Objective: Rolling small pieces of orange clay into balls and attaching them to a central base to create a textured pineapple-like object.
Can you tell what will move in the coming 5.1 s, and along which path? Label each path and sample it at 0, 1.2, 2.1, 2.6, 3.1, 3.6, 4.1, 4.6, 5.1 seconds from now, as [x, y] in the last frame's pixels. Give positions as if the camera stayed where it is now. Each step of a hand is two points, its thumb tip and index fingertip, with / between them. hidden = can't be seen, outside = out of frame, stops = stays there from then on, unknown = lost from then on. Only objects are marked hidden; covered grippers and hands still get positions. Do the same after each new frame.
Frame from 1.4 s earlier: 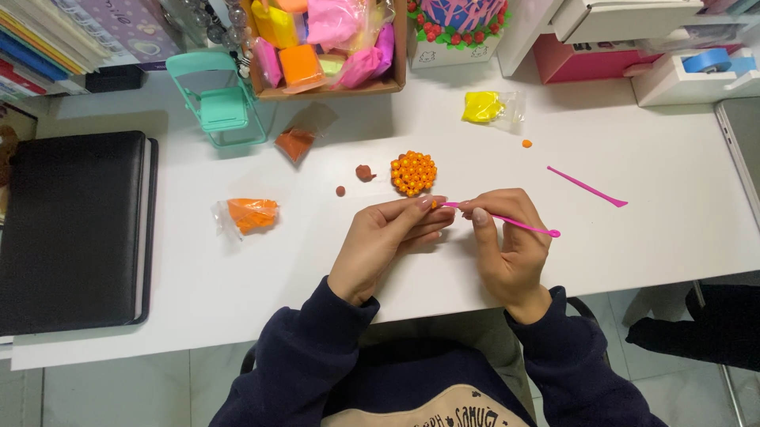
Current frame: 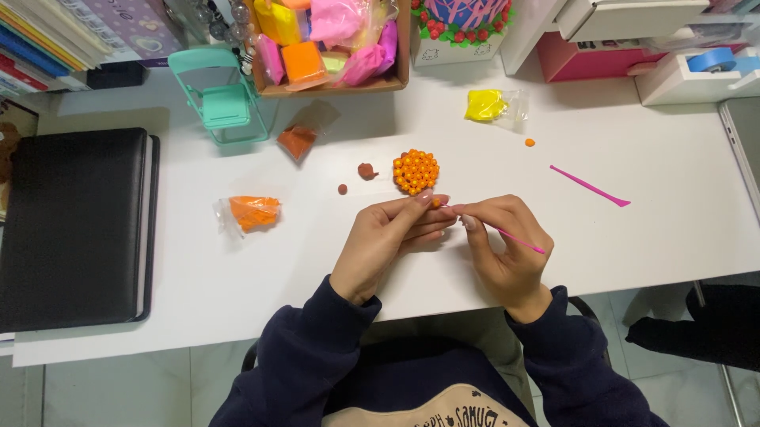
pink sculpting tool with looped end: [496, 229] [508, 217] [505, 215] [501, 221] [495, 224] [500, 219] stops
left hand: [432, 193]/[448, 200] [441, 206]/[452, 207] [443, 207]/[454, 208] [432, 192]/[453, 202] [437, 198]/[452, 201] [438, 197]/[451, 202] [441, 204]/[451, 204] stops
right hand: [469, 212]/[461, 209] [494, 209]/[473, 214] [490, 207]/[471, 213] [482, 210]/[467, 210] [470, 210]/[459, 208] [480, 209]/[466, 208] [488, 208]/[471, 211] [484, 207]/[468, 210] [483, 204]/[466, 209]

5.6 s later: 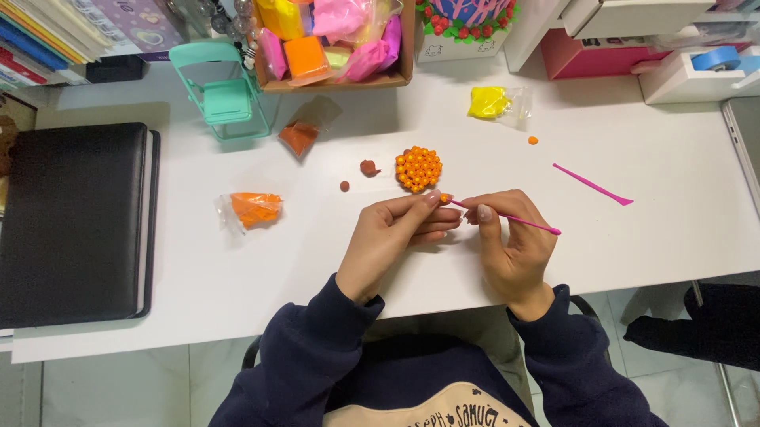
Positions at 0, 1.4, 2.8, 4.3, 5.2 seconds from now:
pink sculpting tool with looped end: [505, 216] [507, 215] [520, 144] [440, 113] [441, 115]
small orange clay flower piece: [445, 198] hidden [453, 158] [400, 147] [400, 148]
left hand: [443, 195]/[454, 199] [444, 200]/[455, 201] [417, 201]/[378, 119] [423, 191]/[395, 145] [422, 193]/[395, 143]
right hand: [486, 204]/[469, 203] [488, 205]/[471, 207] [499, 140]/[482, 149] [426, 123]/[418, 133] [426, 126]/[418, 135]

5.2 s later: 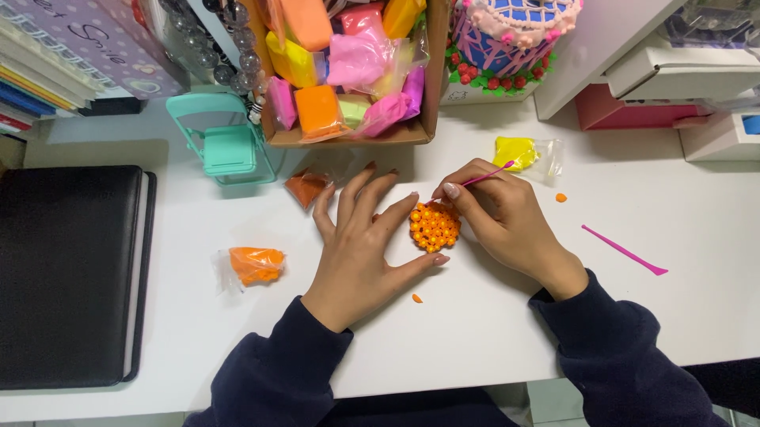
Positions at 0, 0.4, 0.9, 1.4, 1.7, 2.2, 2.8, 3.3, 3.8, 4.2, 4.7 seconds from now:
pink sculpting tool with looped end: [471, 181] [473, 182] [475, 182] [474, 182] [475, 183] [480, 179] [500, 175] [530, 270] [516, 337] stops
small orange clay scrap: [417, 299] [417, 299] [417, 299] [417, 299] [417, 299] [417, 299] [417, 299] [417, 299] [417, 299] [417, 307] [426, 316]
left hand: [443, 260]/[416, 201] [441, 257]/[420, 201] [441, 256]/[420, 204] [440, 257]/[417, 204] [438, 254]/[419, 207] [437, 255]/[421, 204] [439, 252]/[431, 196] [386, 235]/[386, 212] [384, 272]/[386, 249] [411, 318]/[412, 287] [441, 339]/[448, 336]
right hand: [452, 188]/[442, 195] [451, 189]/[441, 195] [454, 188]/[443, 192] [453, 186]/[442, 191] [452, 188]/[440, 194] [457, 183]/[447, 189] [467, 177]/[455, 183] [512, 235]/[514, 272] [420, 316]/[433, 300] [428, 324]/[425, 313] [448, 345]/[451, 343]

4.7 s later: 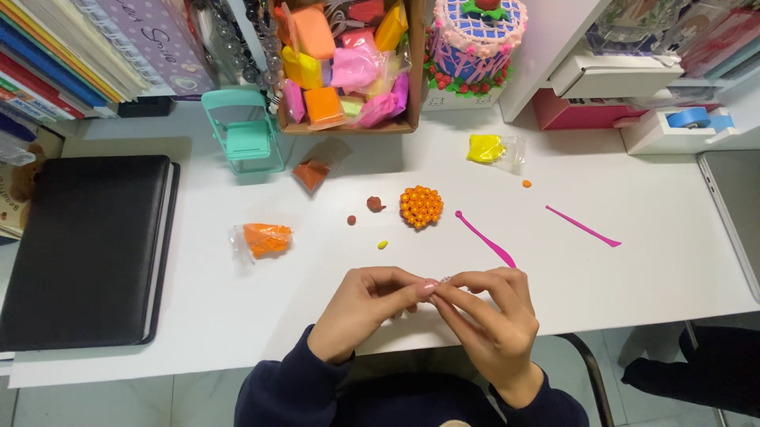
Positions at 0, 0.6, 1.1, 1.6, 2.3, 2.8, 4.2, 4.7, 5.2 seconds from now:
left hand: [430, 288]/[435, 290] [423, 285]/[429, 294] [416, 273]/[428, 283] [412, 270]/[426, 277] [414, 272]/[426, 277] [425, 280]/[430, 274] [420, 264]/[424, 258] stops
right hand: [435, 288]/[437, 281] [430, 289]/[435, 285] [460, 270]/[452, 263] [461, 267]/[443, 246] [480, 270]/[450, 249] [484, 266]/[447, 250] [476, 147]/[422, 182] [468, 152]/[421, 184] [459, 174]/[418, 182]

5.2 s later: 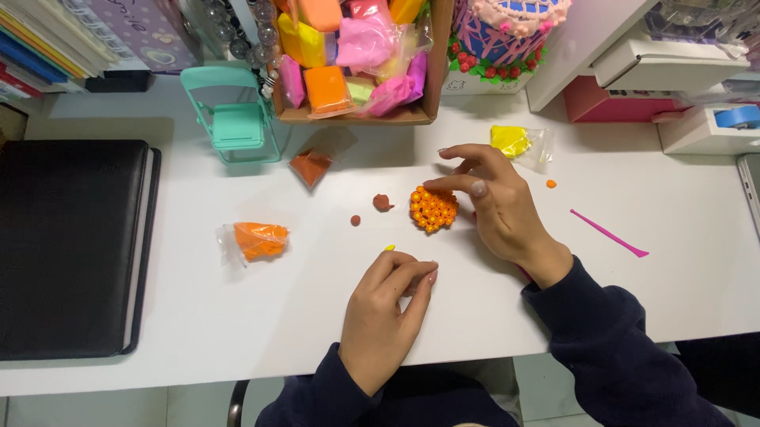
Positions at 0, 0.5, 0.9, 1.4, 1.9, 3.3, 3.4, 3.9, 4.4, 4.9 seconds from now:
left hand: [429, 276]/[435, 269] [431, 282]/[430, 264] [420, 283]/[424, 269] [435, 285]/[440, 280] [440, 299]/[433, 273] [419, 286]/[416, 271] [418, 284]/[415, 269] [422, 288]/[423, 277] [427, 293]/[429, 283] [428, 294]/[433, 284]
right hand: [483, 181]/[431, 182] [474, 204]/[429, 188] [575, 169]/[521, 148] [474, 285]/[471, 263] [448, 301]/[444, 293] [463, 287]/[446, 258] [472, 292]/[456, 262] [480, 290]/[459, 259] [524, 276]/[476, 244] [544, 282]/[468, 257]

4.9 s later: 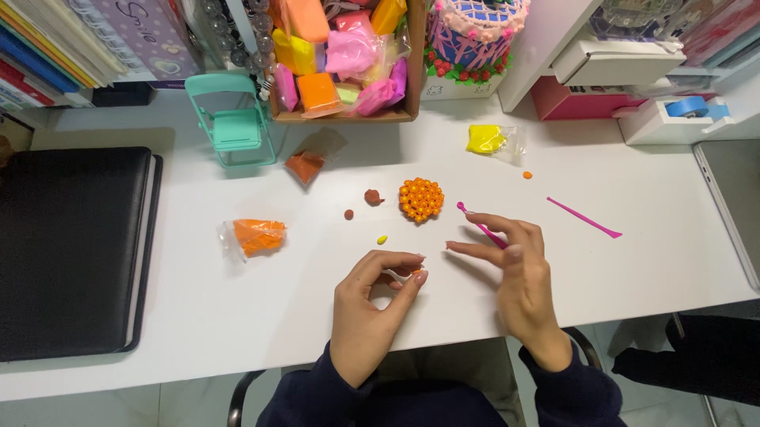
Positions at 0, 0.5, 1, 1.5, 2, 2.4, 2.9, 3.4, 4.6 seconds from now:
left hand: [419, 273]/[423, 264] [432, 282]/[434, 274] [431, 277]/[433, 267] [430, 278]/[432, 268] [431, 279]/[433, 268] [429, 278]/[430, 268] [437, 279]/[440, 279] [442, 273]/[437, 254] [431, 272]/[427, 260]
right hand: [522, 247]/[455, 240] [477, 132]/[426, 151] [472, 138]/[415, 175] [466, 152]/[417, 177] [462, 163]/[414, 174] [478, 154]/[420, 161] [521, 206]/[507, 195] [449, 280]/[444, 273] [479, 259]/[461, 238]

